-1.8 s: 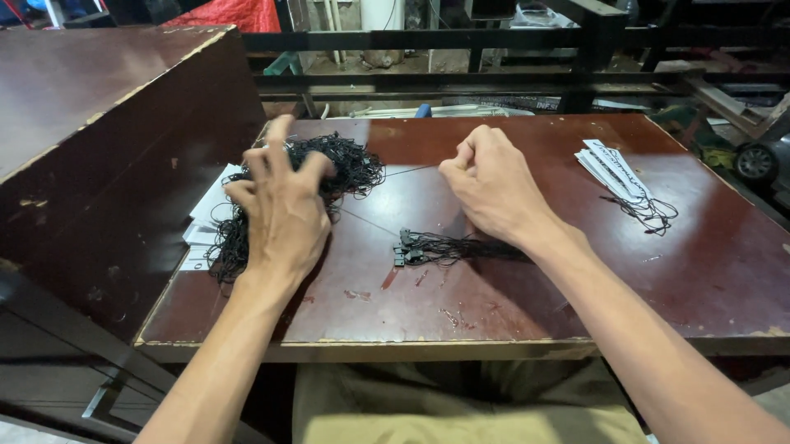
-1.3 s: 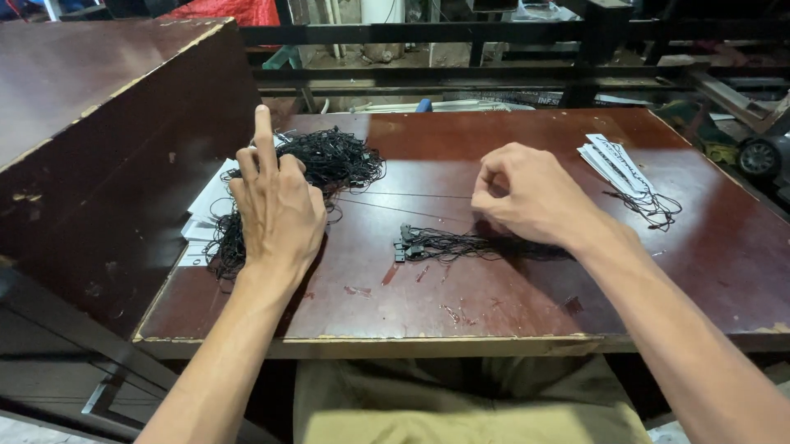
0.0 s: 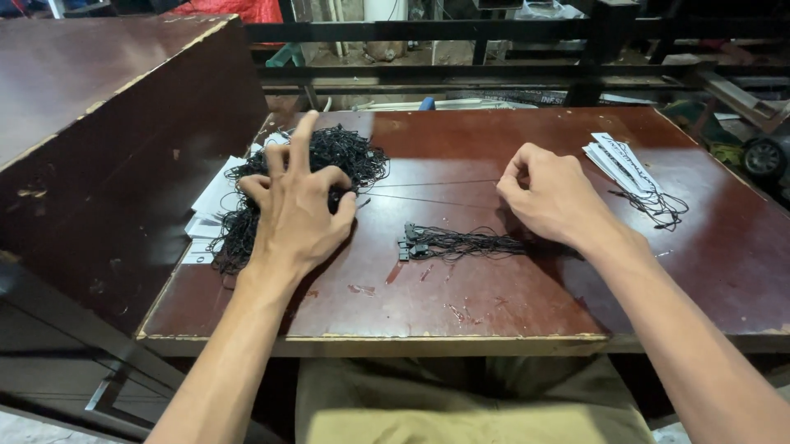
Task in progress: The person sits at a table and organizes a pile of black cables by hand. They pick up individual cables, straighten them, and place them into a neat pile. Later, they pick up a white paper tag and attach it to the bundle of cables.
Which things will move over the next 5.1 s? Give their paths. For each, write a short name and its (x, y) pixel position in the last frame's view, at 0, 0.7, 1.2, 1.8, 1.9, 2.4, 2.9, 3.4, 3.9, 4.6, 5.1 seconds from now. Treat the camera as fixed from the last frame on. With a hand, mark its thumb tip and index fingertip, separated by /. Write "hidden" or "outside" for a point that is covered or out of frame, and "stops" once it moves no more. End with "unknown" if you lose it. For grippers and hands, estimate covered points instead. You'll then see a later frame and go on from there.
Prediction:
thin black cord with plastic clasp: (432, 184) (442, 183) (452, 190) (456, 179) (457, 175) (459, 179) (481, 201) (477, 193) (509, 178) (494, 188) (492, 171)
left hand: (344, 200)/(339, 198) (299, 191)/(288, 192) (350, 197)/(350, 193) (265, 177)/(260, 181) (272, 181)/(266, 179) (368, 188)/(371, 188) (283, 174)/(290, 174) (457, 180)/(461, 172) (505, 182)/(510, 183) (497, 197)/(499, 191) (475, 180)/(474, 178)
right hand: (506, 184)/(509, 192) (518, 167)/(520, 180) (518, 181)/(521, 190) (530, 175)/(530, 191) (535, 171)/(538, 185) (535, 188)/(543, 204) (528, 199)/(536, 213) (524, 176)/(524, 194) (524, 171)/(524, 190) (513, 187)/(512, 194) (531, 177)/(536, 180)

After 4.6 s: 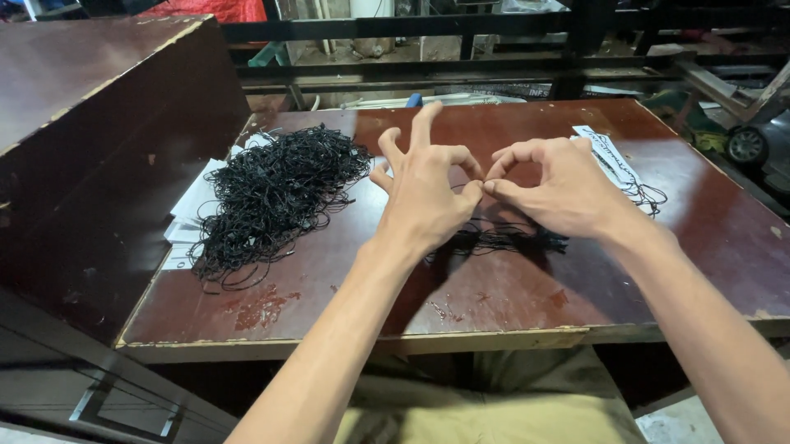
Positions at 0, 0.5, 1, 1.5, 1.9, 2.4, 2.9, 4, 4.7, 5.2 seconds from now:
thin black cord with plastic clasp: (472, 184) (469, 166) (467, 164) (475, 169) (398, 194) (423, 171) (417, 187) (419, 201) (419, 202) (415, 210)
left hand: (475, 192)/(477, 186) (453, 176)/(452, 174) (432, 180)/(434, 182) (400, 185)/(404, 191) (381, 195)/(382, 205) (407, 175)/(411, 177) (407, 186)/(407, 195) (407, 185)/(405, 182) (409, 187)/(405, 184) (398, 192)/(395, 192)
right hand: (490, 182)/(489, 189) (507, 171)/(512, 174) (536, 161)/(531, 170) (551, 167)/(556, 178) (573, 175)/(573, 185) (418, 186)/(418, 153) (409, 197)/(400, 163) (402, 181)/(397, 183) (408, 179)/(405, 193) (415, 195)/(425, 210)

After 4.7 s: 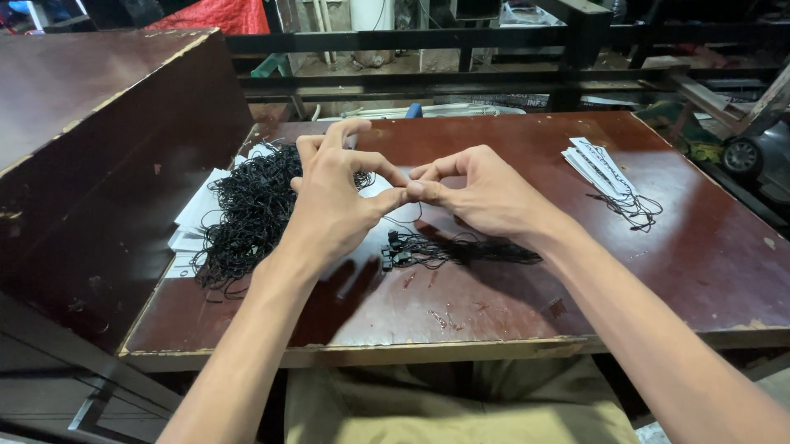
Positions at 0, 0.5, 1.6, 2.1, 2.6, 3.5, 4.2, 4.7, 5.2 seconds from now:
thin black cord with plastic clasp: (418, 213) (415, 221) (444, 202) (465, 219) (475, 236) (473, 244) hidden hidden hidden
left hand: (410, 198)/(405, 196) (398, 203)/(396, 203) (364, 209)/(362, 219) (386, 225)/(383, 234) (393, 242)/(389, 243) (388, 244)/(389, 249) (368, 224)/(359, 232) (321, 212)/(317, 213) (292, 217)/(294, 205)
right hand: (408, 190)/(406, 204) (415, 206)/(424, 220) (532, 200)/(528, 210) (550, 221)/(545, 225) (557, 240)/(550, 245) (559, 247)/(549, 259) (529, 211)/(524, 218) (376, 212)/(376, 210) (362, 211)/(366, 223)

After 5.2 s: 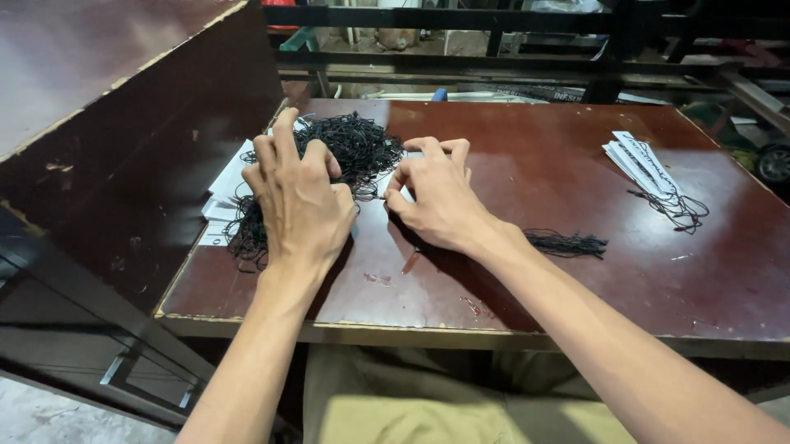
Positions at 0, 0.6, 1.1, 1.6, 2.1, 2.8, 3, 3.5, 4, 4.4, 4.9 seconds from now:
thin black cord with plastic clasp: hidden hidden (371, 194) (409, 189) (478, 187) (478, 174) (478, 173) (490, 169) (490, 179) (486, 174) (481, 188)
left hand: (324, 194)/(328, 182) (320, 185)/(322, 187) (303, 173)/(309, 166) (341, 190)/(340, 186) (314, 190)/(326, 188) (356, 176)/(351, 175) (404, 170)/(402, 168) (468, 177)/(468, 174) (412, 180)/(417, 186) (419, 181)/(412, 187) (408, 192)/(411, 199)
right hand: (394, 192)/(397, 206) (394, 192)/(396, 197) (382, 198)/(387, 200) (441, 193)/(446, 205) (523, 165)/(526, 175) (519, 173)/(514, 182) (519, 173)/(513, 182) (511, 161)/(508, 169) (575, 189)/(574, 201) (563, 168)/(562, 181) (555, 179)/(557, 200)

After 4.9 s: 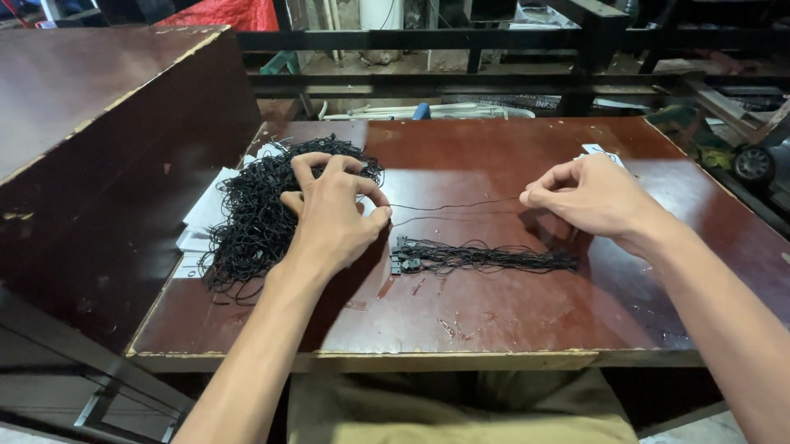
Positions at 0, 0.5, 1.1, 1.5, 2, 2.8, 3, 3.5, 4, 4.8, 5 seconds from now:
thin black cord with plastic clasp: (454, 206) (458, 212) (417, 214) (427, 209) (424, 210) (432, 213) (431, 213) (418, 208) (421, 206) (452, 203) (458, 205)
left hand: (383, 214)/(387, 219) (382, 215)/(382, 216) (374, 228)/(377, 218) (374, 226)/(372, 208) (380, 224)/(380, 219) (385, 220)/(380, 215) (386, 222)/(387, 209) (389, 218)/(390, 209) (385, 216)/(384, 210) (383, 220)/(381, 213) (379, 220)/(377, 215)
right hand: (525, 195)/(528, 215) (534, 198)/(545, 222) (434, 208)/(426, 179) (412, 222)/(401, 215) (420, 218)/(410, 221) (399, 221)/(406, 231) (398, 222)/(408, 233) (404, 211)/(410, 223) (433, 213)/(436, 218) (509, 209)/(522, 209) (527, 211)/(533, 210)

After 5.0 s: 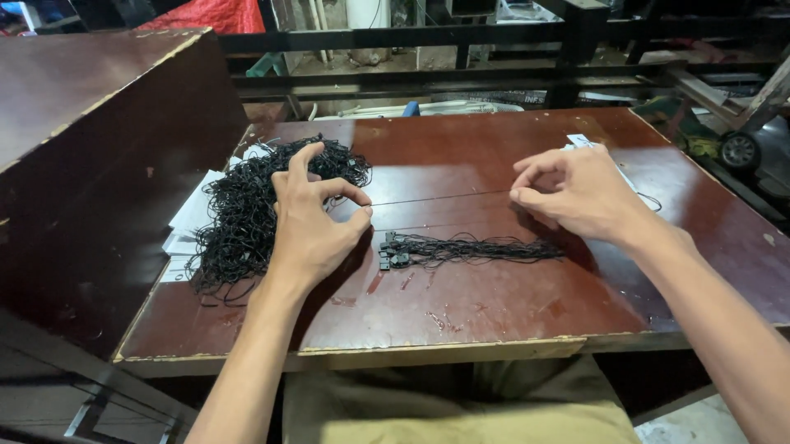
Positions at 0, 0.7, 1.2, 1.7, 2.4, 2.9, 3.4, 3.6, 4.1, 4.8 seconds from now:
thin black cord with plastic clasp: (444, 197) (441, 211) (480, 201) (470, 202) (472, 212) (476, 235) (476, 239) (475, 242) (474, 244) hidden
left hand: (366, 215)/(364, 211) (369, 220)/(367, 217) (490, 211)/(493, 196) (468, 212)/(467, 206) (389, 225)/(382, 233) (381, 236)/(386, 246) (382, 240)/(384, 254) (382, 236)/(390, 252) (387, 206)/(384, 212) (362, 204)/(360, 181)
right hand: (514, 201)/(519, 200) (510, 206)/(510, 203) (492, 197)/(496, 201) (504, 195)/(506, 200) (552, 213)/(551, 212) (555, 238)/(554, 241) (556, 238)/(555, 249) (556, 239)/(556, 250) (559, 237)/(556, 250) (562, 210)/(555, 214)

